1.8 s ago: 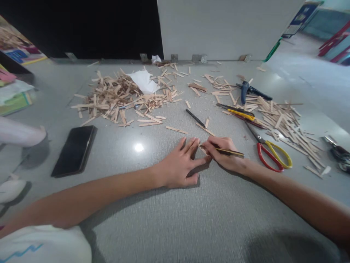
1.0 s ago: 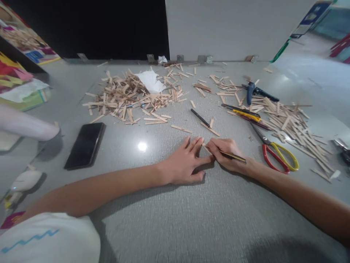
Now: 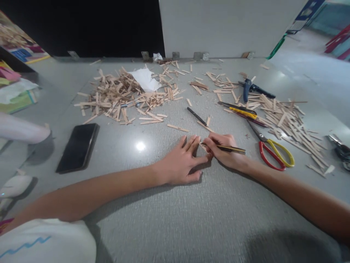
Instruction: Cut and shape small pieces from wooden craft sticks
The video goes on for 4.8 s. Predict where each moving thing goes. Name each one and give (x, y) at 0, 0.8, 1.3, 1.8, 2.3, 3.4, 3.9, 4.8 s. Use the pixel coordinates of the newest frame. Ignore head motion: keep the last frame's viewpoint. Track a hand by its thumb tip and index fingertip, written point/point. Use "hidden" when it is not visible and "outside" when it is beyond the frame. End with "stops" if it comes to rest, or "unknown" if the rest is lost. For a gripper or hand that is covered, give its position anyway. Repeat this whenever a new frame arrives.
slim yellow and black craft knife: (226, 148) (223, 152) (225, 151) (227, 154) (230, 149) (227, 149) (226, 148) (226, 157)
right hand: (202, 138)/(210, 151) (202, 140)/(214, 152) (204, 141)/(214, 152) (205, 144)/(216, 154) (208, 138)/(211, 150) (201, 140)/(210, 151) (201, 140)/(210, 151) (204, 145)/(213, 154)

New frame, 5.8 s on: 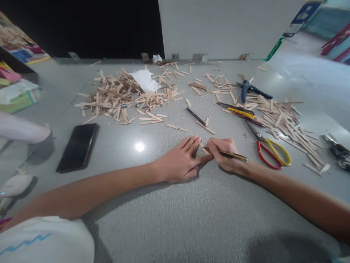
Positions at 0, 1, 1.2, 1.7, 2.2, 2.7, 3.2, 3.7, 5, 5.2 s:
slim yellow and black craft knife: (229, 154) (224, 152) (224, 153) (222, 156) (224, 157) (230, 154) (211, 147) (233, 108) (211, 142) (208, 145)
short wooden craft stick: (204, 149) (203, 148) (203, 148) (201, 148) (203, 148) (202, 148) (198, 156) (199, 140) (198, 143) (198, 143)
left hand: (199, 169)/(212, 156) (198, 170)/(212, 157) (199, 171)/(211, 157) (198, 170)/(211, 155) (198, 170)/(212, 155) (198, 168)/(211, 154) (188, 154)/(192, 156) (191, 143)/(190, 150) (188, 142)/(187, 149) (187, 142)/(185, 151)
right hand: (206, 141)/(215, 154) (203, 141)/(212, 152) (202, 141)/(213, 152) (204, 144)/(211, 153) (206, 144)/(214, 154) (209, 140)/(216, 153) (214, 136)/(203, 133) (225, 122)/(222, 110) (218, 148)/(207, 140) (217, 150)/(207, 145)

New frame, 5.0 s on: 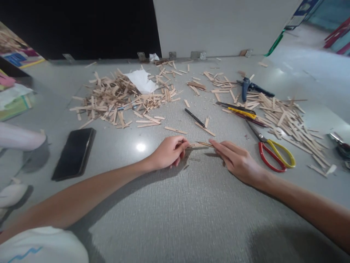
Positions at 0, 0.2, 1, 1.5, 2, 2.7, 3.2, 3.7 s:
slim yellow and black craft knife: (211, 145) (208, 148) (206, 149) (203, 149) (199, 148) (198, 145) (198, 145) (200, 139)
short wooden craft stick: (198, 145) (197, 146) (196, 148) (196, 149) (195, 147) (194, 143) (194, 143) (187, 129)
left hand: (187, 144)/(187, 152) (187, 145)/(184, 155) (187, 145)/(184, 154) (189, 147)/(185, 155) (190, 146)/(184, 155) (187, 144)/(183, 154) (189, 145)/(183, 154) (192, 139)/(187, 131)
right hand: (218, 151)/(207, 143) (217, 153)/(207, 148) (221, 153)/(207, 148) (219, 148)/(214, 152) (218, 146)/(212, 151) (211, 143)/(208, 146) (214, 141)/(210, 146) (197, 144)/(198, 151)

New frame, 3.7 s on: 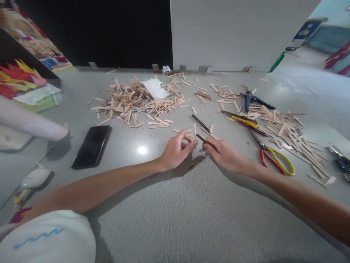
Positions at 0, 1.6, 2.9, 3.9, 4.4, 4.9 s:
slim yellow and black craft knife: (206, 142) (205, 152) hidden (212, 151) (211, 153) (210, 149)
short wooden craft stick: (195, 131) (192, 138) (196, 138) (199, 141) (199, 143) (200, 139)
left hand: (199, 141)/(194, 134) (195, 145)/(195, 132) (195, 147)/(197, 133) (195, 151)/(201, 137) (194, 153)/(202, 139) (198, 152)/(201, 134)
right hand: (202, 146)/(203, 153) (198, 161)/(213, 167) unknown

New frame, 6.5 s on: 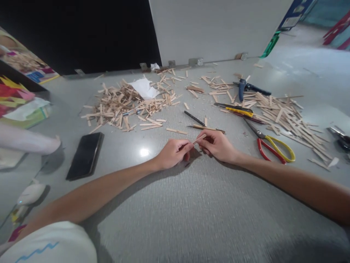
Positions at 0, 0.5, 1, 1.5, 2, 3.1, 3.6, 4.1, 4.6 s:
short wooden craft stick: (200, 139) (199, 139) (199, 137) (202, 135) (200, 139) (193, 141) (192, 140) (194, 142) (196, 142)
left hand: (196, 144)/(188, 157) (197, 141)/(189, 152) (196, 141)/(186, 154) (195, 139)/(189, 150) (192, 140)/(188, 147) (189, 144)/(191, 145) (189, 144)/(192, 144) (193, 142)/(191, 151) (197, 143)/(192, 152)
right hand: (191, 139)/(198, 145) (188, 146)/(196, 148) (190, 144)/(198, 147) (196, 141)/(197, 140) (195, 141)/(196, 143) (196, 141)/(195, 144) (196, 139)/(193, 136) (194, 139)/(197, 144) (197, 135)/(197, 140)

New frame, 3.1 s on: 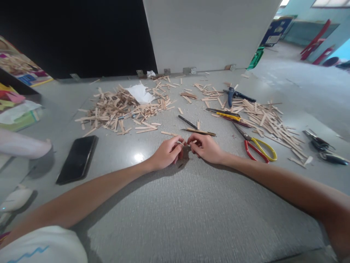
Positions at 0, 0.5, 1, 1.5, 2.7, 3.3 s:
left hand: (183, 146)/(185, 147) (183, 146)/(186, 146) (186, 144)/(185, 152) (189, 145)/(185, 153) (190, 145)/(182, 157) (191, 148)/(187, 159)
right hand: (189, 143)/(188, 146) (189, 141)/(187, 138) (187, 141)/(190, 145) (189, 137)/(190, 142) (187, 143)/(194, 149) (191, 144)/(193, 152)

